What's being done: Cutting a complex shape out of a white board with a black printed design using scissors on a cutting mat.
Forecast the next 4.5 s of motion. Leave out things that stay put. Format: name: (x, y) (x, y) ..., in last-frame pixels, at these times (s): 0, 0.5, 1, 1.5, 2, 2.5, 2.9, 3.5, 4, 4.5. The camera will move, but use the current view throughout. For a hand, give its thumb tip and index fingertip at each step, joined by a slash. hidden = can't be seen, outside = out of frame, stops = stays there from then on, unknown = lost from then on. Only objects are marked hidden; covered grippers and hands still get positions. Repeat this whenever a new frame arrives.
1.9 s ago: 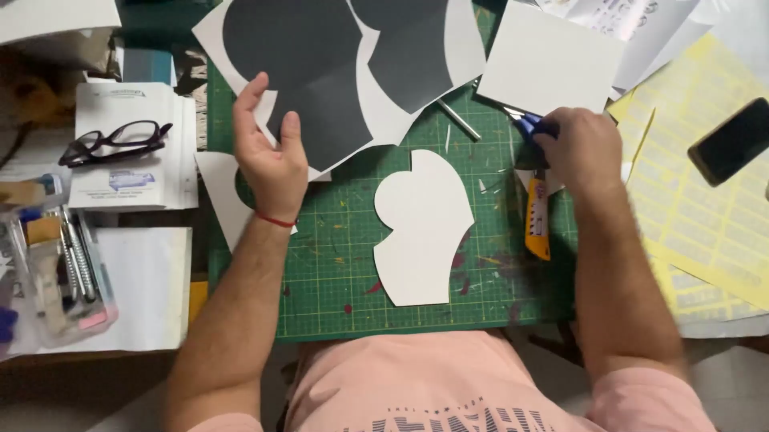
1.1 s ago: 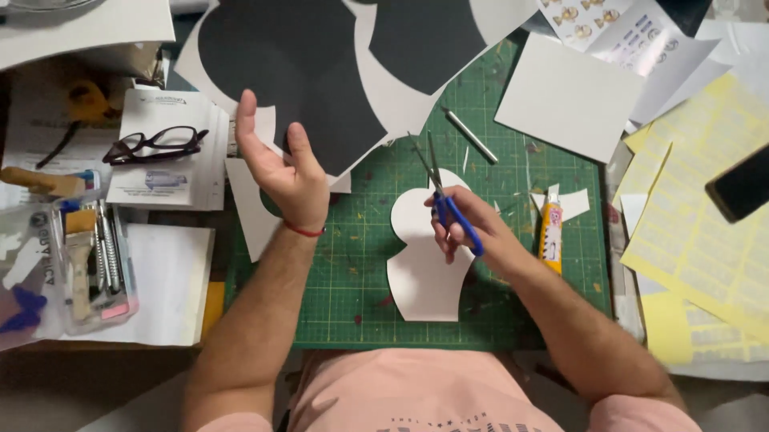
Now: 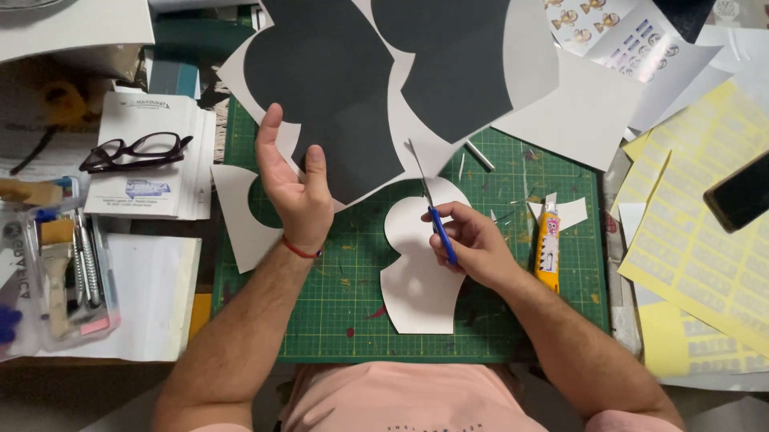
blue-handled scissors: (435, 216) (441, 211) (451, 229) (456, 243) (457, 245) (478, 251) (464, 207) (475, 215) (472, 235) (466, 233)
white sheet with black printed shape: (336, 96) (370, 107) (386, 117) (403, 130) (405, 132) (345, 114) (322, 126) (323, 110) (356, 128) (367, 140)
left hand: (313, 144)/(272, 111) (336, 160)/(303, 120) (352, 171)/(319, 131) (375, 191)/(342, 147) (372, 191)/(342, 146) (315, 145)/(293, 95) (287, 152)/(263, 111) (265, 127)/(267, 117) (306, 137)/(311, 126) (314, 139)/(321, 127)
right hand: (430, 238)/(423, 222) (438, 228)/(426, 214) (437, 225)/(436, 232) (442, 221)/(456, 249) (444, 223)/(455, 247) (505, 278)/(459, 274) (482, 222)/(445, 224) (494, 246)/(451, 232) (503, 262)/(447, 253) (504, 265)/(442, 257)

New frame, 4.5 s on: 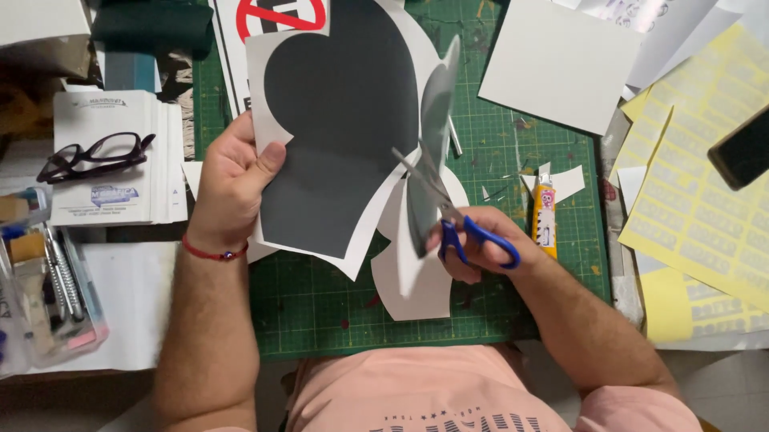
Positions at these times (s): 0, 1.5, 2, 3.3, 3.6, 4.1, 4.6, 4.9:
blue-handled scissors: (454, 218) (425, 207) (429, 194) (432, 189) (431, 188) (438, 186) (442, 182) (447, 176)
white sheet with black printed shape: (339, 126) (324, 118) (345, 122) (352, 119) (351, 119) (359, 122) (367, 126) (375, 132)
left hand: (279, 130)/(286, 116) (269, 125)/(275, 107) (295, 129)/(301, 112) (310, 135)/(315, 119) (309, 136)/(312, 120) (319, 138)/(321, 124) (328, 142)/(329, 128) (333, 146)/(333, 131)
right hand: (496, 251)/(431, 245) (441, 224)/(413, 233) (436, 210)/(410, 207) (435, 211)/(413, 203) (432, 210)/(415, 204) (436, 207)/(420, 199) (439, 203)/(423, 194) (446, 197)/(425, 187)

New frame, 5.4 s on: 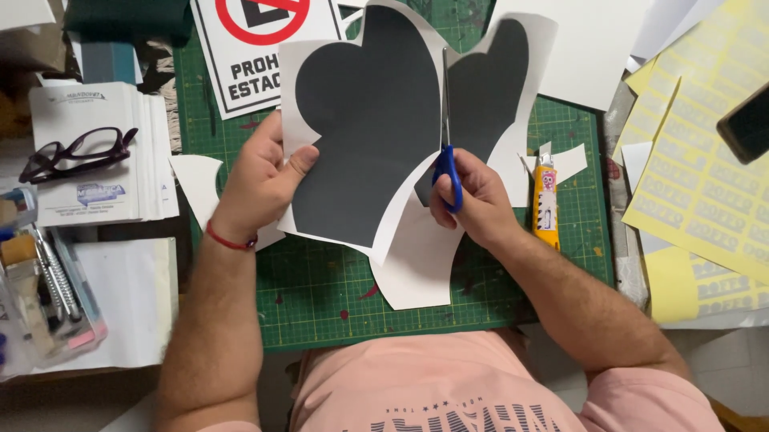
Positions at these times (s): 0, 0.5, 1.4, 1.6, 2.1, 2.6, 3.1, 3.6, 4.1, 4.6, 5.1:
blue-handled scissors: (447, 154) (468, 150) (646, 126) (640, 127) (628, 127) (543, 127) (556, 145) (572, 76) (586, 81) (587, 81) (595, 80)
white sheet with black printed shape: (368, 127) (370, 152) (594, 33) (579, 39) (564, 45) (426, 105) (338, 77) (453, 79) (478, 65) (482, 69) (492, 64)
cut-off sheet piece with black printed shape: hidden (492, 100) (455, 167) (444, 170) (362, 33) (294, 43) stops
white lobed cut-out board shape: (416, 257) (416, 257) (416, 257) (416, 257) (416, 257) (416, 257) (416, 257) (423, 256) (413, 187) (412, 208) (421, 221)
left hand: (318, 138)/(322, 119) (321, 151)/(328, 136) (453, 82)/(424, 17) (437, 82)/(424, 11) (278, 9)/(282, 18) (392, 137)/(373, 109) (321, 113)/(308, 123) (442, 247)/(429, 219) (449, 284)/(465, 186) (377, 158)/(411, 133) (428, 199)/(408, 145)
right hand: (444, 178)/(429, 175) (457, 167)/(447, 152) (587, 118)/(624, 123) (578, 122)/(616, 123) (565, 125)/(600, 128) (487, 150)/(518, 130) (561, 178)/(583, 137) (507, 97)/(550, 77) (524, 95)/(562, 80) (527, 93)/(567, 78) (535, 91)/(574, 77)

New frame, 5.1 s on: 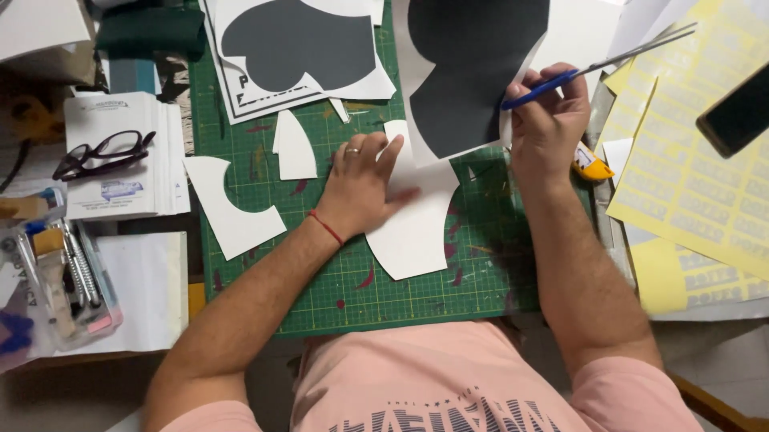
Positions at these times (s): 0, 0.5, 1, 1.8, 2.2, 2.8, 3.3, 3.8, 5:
blue-handled scissors: (565, 77) (505, 109) (471, 133) (433, 164) (402, 194) (409, 188) stops
white sheet with black printed shape: (471, 66) (396, 89) (311, 76) (259, 87) (229, 93) (237, 97) stops
white lobed cut-out board shape: (408, 210) (381, 193) stops
left hand: (418, 193)/(399, 142) (387, 161)/(376, 156) (340, 150)/(328, 126) (265, 128)/(242, 110) (231, 128)/(199, 114) (237, 124)/(207, 110) (234, 123)/(208, 109) (234, 127)/(209, 114) (235, 118)/(215, 105)
right hand: (511, 89)/(546, 75) (442, 127)/(477, 110) (427, 165)/(437, 130) (416, 195)/(401, 157) (412, 220)/(383, 188) (418, 214)/(393, 183) stops

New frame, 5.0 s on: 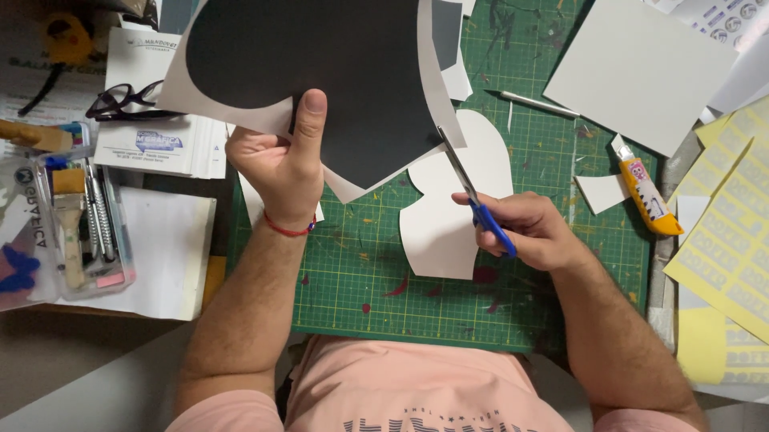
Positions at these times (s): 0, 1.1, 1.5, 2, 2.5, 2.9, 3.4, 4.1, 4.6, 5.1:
white sheet with black printed shape: (322, 78) (337, 71) (333, 70) (341, 55) (346, 54) (352, 57) (359, 60) (365, 60) (372, 63) (382, 72)
left hand: (316, 96)/(296, 77) (329, 100)/(310, 79) (327, 92)/(309, 72) (333, 103)/(314, 79) (338, 112)/(318, 89) (341, 102)/(321, 80) (348, 110)/(328, 87) (352, 116)/(335, 94) (358, 118)/(341, 97) (365, 123)/(353, 106)
right hand: (483, 237)/(461, 200) (478, 234)/(459, 198) (477, 231)/(457, 198) (473, 231)/(456, 199) (472, 229)/(453, 198) (472, 228)/(452, 195) (469, 226)/(449, 195) (469, 225)/(451, 195) (468, 224)/(447, 192) (466, 222)/(447, 188)

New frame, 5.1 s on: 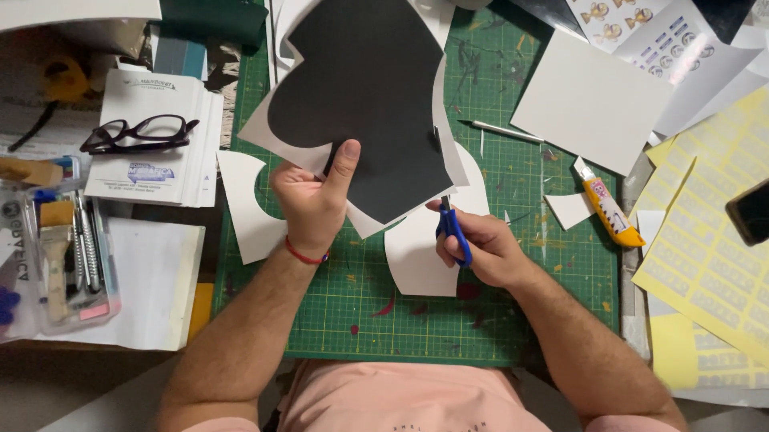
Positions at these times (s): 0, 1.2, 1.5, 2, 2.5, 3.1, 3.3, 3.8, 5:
blue-handled scissors: (449, 223) (451, 223) (456, 223) (461, 228) (461, 229) (461, 231) (461, 231) (468, 237) (469, 242)
white sheet with black printed shape: (363, 106) (371, 108) (367, 101) (373, 110) (374, 109) (377, 112) (376, 112) (386, 117) (390, 123)
left hand: (349, 151)/(338, 136) (362, 145)/(347, 125) (357, 153)/(348, 141) (364, 149)/(357, 136) (362, 149)/(354, 135) (365, 149)/(355, 129) (364, 151)/(358, 133) (373, 159)/(362, 137) (373, 177)/(365, 155)
right hand: (446, 239)/(427, 208) (448, 236)/(434, 204) (449, 236)/(434, 212) (454, 236)/(443, 246) (453, 234)/(444, 243) (451, 233)/(451, 252) stops

